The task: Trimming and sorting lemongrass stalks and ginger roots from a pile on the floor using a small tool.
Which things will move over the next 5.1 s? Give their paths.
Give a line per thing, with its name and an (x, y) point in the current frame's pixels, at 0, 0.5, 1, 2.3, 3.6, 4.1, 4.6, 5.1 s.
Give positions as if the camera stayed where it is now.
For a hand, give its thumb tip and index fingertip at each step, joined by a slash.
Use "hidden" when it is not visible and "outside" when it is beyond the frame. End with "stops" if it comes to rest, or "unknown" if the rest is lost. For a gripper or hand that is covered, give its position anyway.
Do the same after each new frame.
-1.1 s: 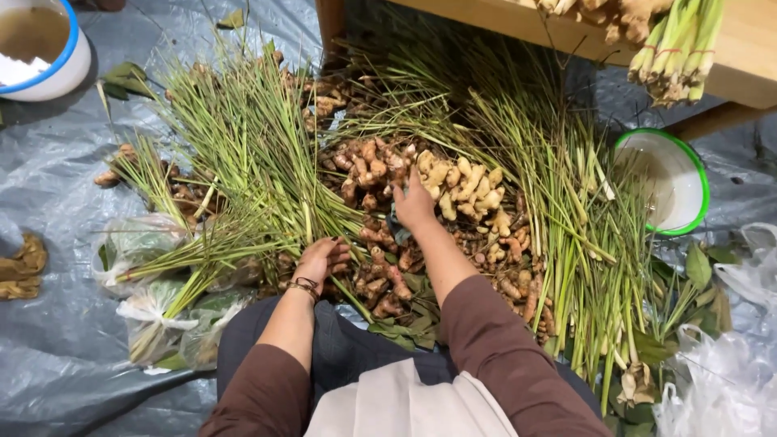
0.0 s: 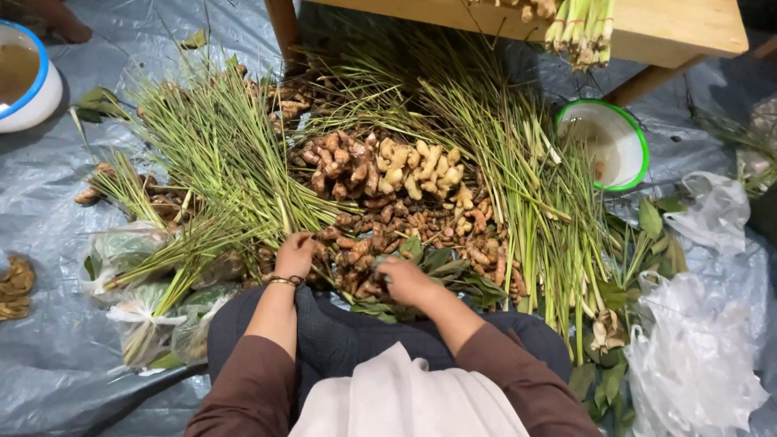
small blue-grey cleaning tool: (380, 263) (433, 291) (432, 276) (429, 270) (426, 257) (424, 268) (422, 279) (413, 286)
reddish-brown ginger root: hidden hidden hidden (426, 299) (423, 273) (420, 313) (426, 299) (414, 275)
left hand: (312, 240)/(312, 237) (384, 248)/(374, 232) (374, 266)/(370, 256) (431, 304)/(425, 285) (430, 278)/(418, 277) (416, 287)/(410, 316) (423, 308)/(412, 315) (406, 284)/(406, 303)
right hand: (387, 286)/(379, 279) (436, 295)/(429, 291) (428, 276)/(423, 268) (434, 268)/(431, 279) (442, 255)/(433, 268) (422, 275)/(421, 286) (433, 265)/(426, 285) (417, 277)/(423, 292)

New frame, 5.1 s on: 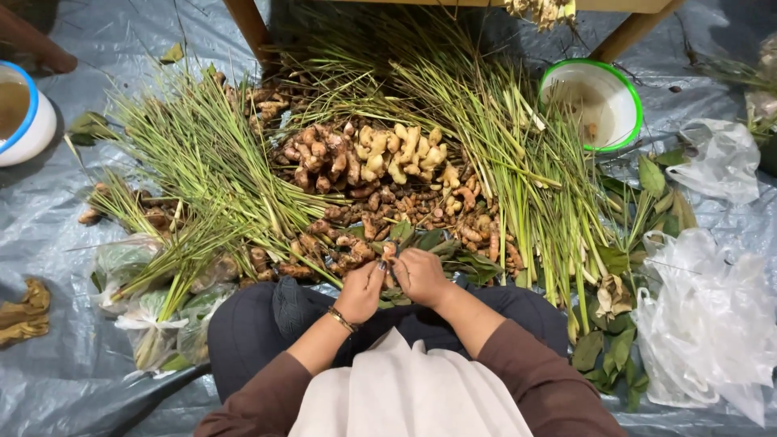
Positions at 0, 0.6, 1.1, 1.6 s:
small blue-grey cleaning tool: (390, 267) (420, 234) (404, 252) (399, 258)
reddish-brown ginger root: (388, 256) (309, 151) (315, 136) (296, 132)
left hand: (380, 266)/(384, 285) (317, 175)/(301, 153) (332, 170)/(321, 137) (311, 151)/(309, 133)
right hand: (392, 258)/(402, 272) (431, 220)/(419, 238) (403, 236)/(403, 257) (394, 244)/(396, 256)

